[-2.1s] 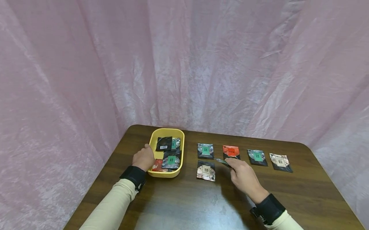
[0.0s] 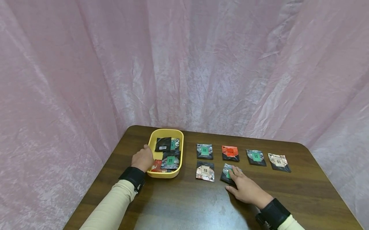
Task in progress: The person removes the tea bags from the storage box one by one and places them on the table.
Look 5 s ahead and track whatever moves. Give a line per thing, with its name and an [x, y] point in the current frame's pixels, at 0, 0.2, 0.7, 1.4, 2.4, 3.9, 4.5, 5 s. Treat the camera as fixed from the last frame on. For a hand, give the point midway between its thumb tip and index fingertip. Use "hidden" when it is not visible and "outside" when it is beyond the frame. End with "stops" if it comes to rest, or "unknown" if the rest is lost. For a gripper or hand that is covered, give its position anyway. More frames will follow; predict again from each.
green tea bag: [170, 160] [170, 160] [170, 160] [169, 161] [167, 157] [164, 157] [177, 154] [219, 158]
right hand: [224, 179] [225, 177] [209, 161] [167, 158] [165, 161] [163, 158] [178, 154] [219, 158]

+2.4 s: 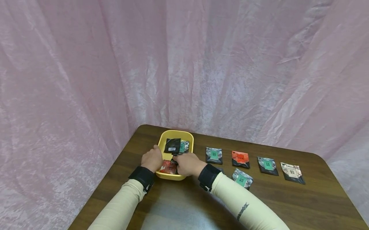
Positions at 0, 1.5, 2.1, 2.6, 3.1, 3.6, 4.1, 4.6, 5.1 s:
green tea bag: [175, 158] [174, 158] [187, 157] [231, 164] [263, 183] [268, 190] stops
right hand: [173, 162] [172, 160] [188, 156] [230, 164] [262, 183] [266, 190] [259, 191] stops

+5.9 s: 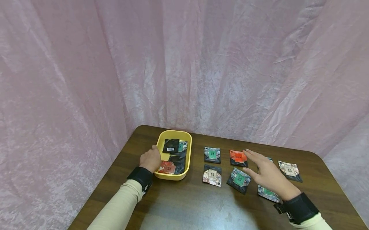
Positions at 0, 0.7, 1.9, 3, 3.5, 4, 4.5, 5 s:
red tea bag: [167, 167] [167, 167] [167, 167] [166, 165] [166, 164] [166, 164] [172, 160] [213, 151]
right hand: [241, 159] [197, 145] [169, 167] [165, 165] [166, 164] [166, 164] [175, 160] [212, 152]

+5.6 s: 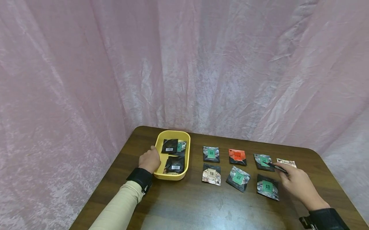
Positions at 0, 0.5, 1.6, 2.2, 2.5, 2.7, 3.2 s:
red tea bag: [278, 168] [294, 187] [293, 192] stops
right hand: [272, 166] [292, 185] [285, 190] [285, 191] [282, 182] [273, 171] [228, 149]

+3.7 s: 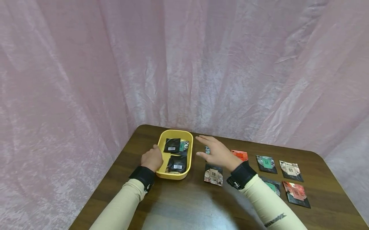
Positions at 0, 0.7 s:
right hand: [195, 145] [171, 147]

